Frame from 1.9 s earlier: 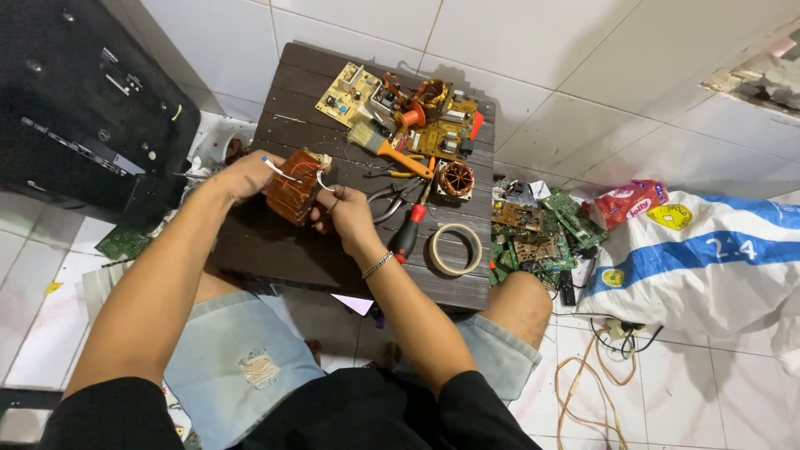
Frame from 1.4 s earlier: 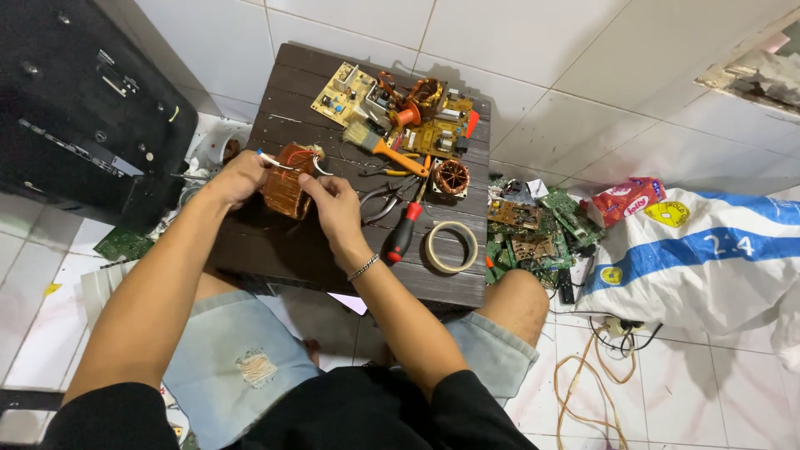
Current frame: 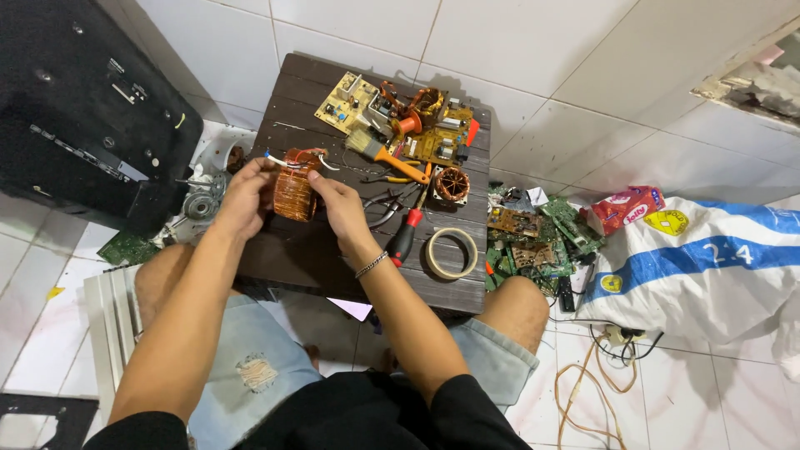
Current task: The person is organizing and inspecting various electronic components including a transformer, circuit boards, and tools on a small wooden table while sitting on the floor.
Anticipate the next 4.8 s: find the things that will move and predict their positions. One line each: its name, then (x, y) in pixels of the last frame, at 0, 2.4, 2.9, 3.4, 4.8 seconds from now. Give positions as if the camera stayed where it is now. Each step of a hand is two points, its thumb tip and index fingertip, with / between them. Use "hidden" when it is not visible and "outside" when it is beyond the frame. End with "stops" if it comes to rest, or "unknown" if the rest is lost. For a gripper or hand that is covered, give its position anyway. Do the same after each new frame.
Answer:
large copper-wound toroidal transformer: (295, 188) (296, 195) (298, 190) (295, 193) (293, 159)

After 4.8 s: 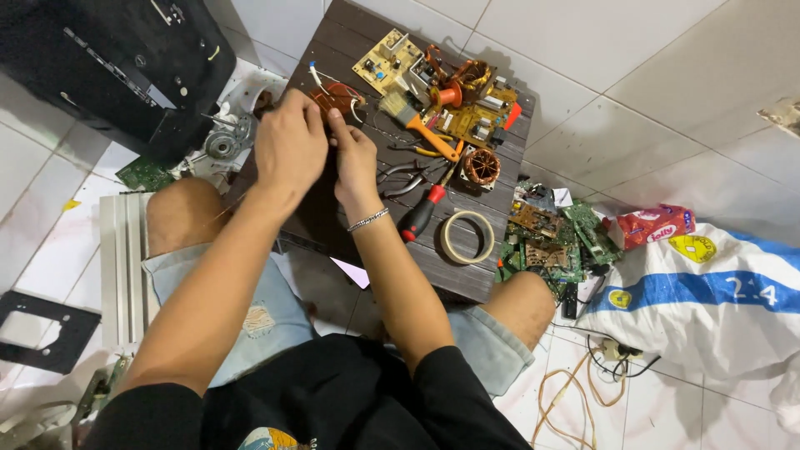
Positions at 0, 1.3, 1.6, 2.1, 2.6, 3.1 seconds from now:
large copper-wound toroidal transformer: (330, 106) (323, 111) (320, 122) (320, 130) stops
left hand: (313, 110)/(311, 113) (341, 137)/(308, 98) (298, 98)/(306, 98) (303, 122)/(308, 125) (310, 133)/(299, 135) (308, 128)/(304, 129)
right hand: (335, 112)/(328, 129) (345, 138)/(352, 142) (342, 137)/(348, 142) (341, 138)/(351, 142) (339, 137)/(347, 141) (338, 133)/(345, 135)

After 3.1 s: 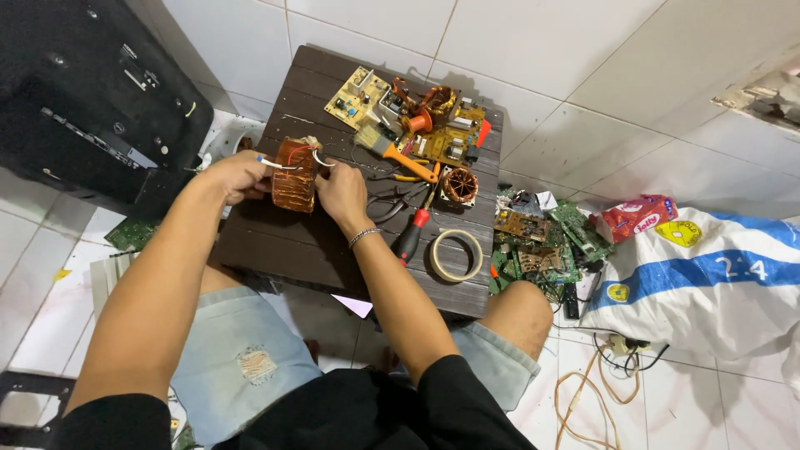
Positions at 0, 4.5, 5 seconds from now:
large copper-wound toroidal transformer: (295, 176) (274, 177) (281, 176)
left hand: (281, 174)/(277, 175) (293, 200)/(259, 149) (299, 196)/(266, 148)

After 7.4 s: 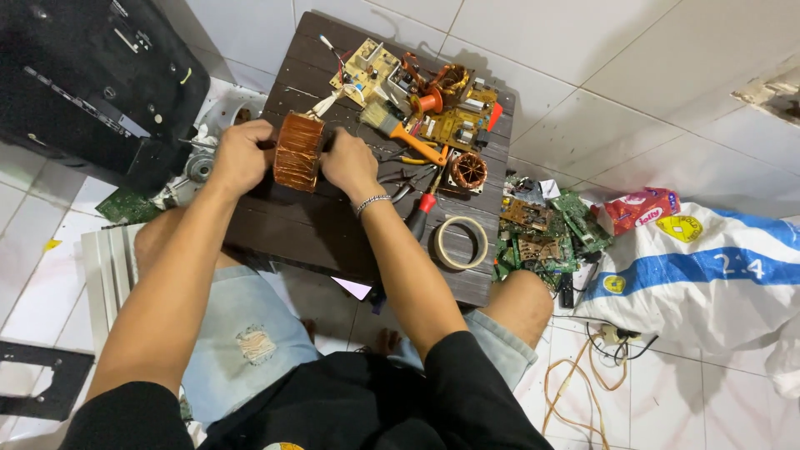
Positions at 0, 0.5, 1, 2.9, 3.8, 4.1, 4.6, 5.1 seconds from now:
left hand: (291, 148)/(286, 149) (285, 152)/(284, 155) (264, 131)/(270, 136) unknown
right hand: (322, 154)/(336, 140) (325, 154)/(335, 126) (321, 148)/(326, 111) (373, 119)/(361, 122) (319, 167)/(315, 169) (318, 172)/(307, 164) (320, 175)/(303, 169) (281, 160)/(307, 105)

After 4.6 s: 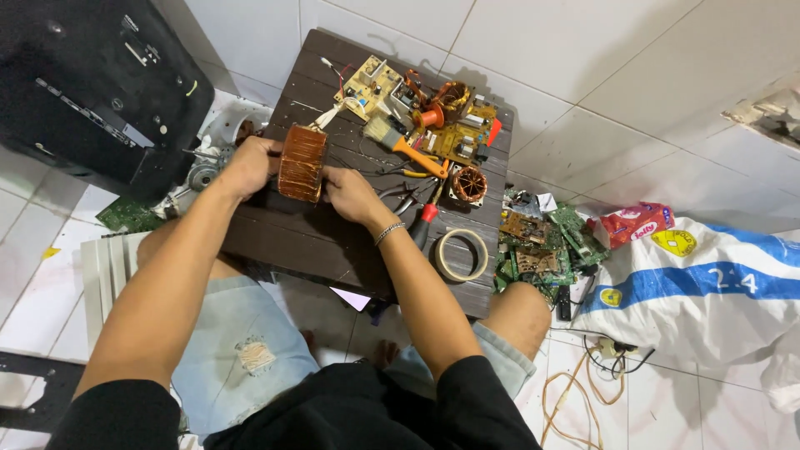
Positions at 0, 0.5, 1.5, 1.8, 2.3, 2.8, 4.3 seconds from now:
left hand: (289, 159)/(297, 155) (288, 164)/(289, 162) (405, 199)/(408, 151) (378, 313)/(371, 267) (87, 370)/(57, 375) (78, 409)/(61, 407) (300, 152)/(302, 155)
right hand: (329, 187)/(312, 181) (294, 173)/(319, 119) (373, 119)/(336, 141) (381, 136)/(364, 131) (358, 172)/(353, 171) (353, 178)/(350, 172) (361, 181)/(353, 153)

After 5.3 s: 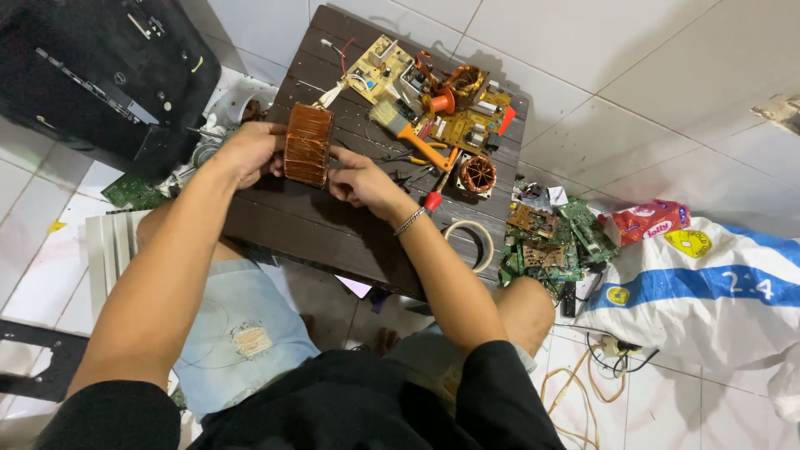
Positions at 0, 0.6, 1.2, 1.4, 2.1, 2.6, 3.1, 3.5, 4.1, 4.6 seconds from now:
large copper-wound toroidal transformer: (308, 145) (310, 150) (308, 144) (306, 147) (308, 153) (307, 158) (311, 160) (311, 160) (306, 174) (312, 181)
left hand: (300, 141)/(298, 141) (295, 142)/(294, 148) (302, 142)/(304, 143) (301, 147)/(302, 146) (204, 66)/(222, 79) (233, 7)/(283, 59) (262, 55)/(299, 36) (307, 135)/(331, 105) (322, 120)/(309, 120) (335, 139)/(340, 140)
right hand: (333, 171)/(320, 146) (332, 173)/(319, 144) (320, 173)/(320, 164) (315, 167)/(324, 158) (321, 185)/(326, 173) (323, 170)/(336, 153) (330, 90)/(321, 106) (710, 33)/(718, 71) (762, 177)/(766, 202) (694, 228)/(709, 247)

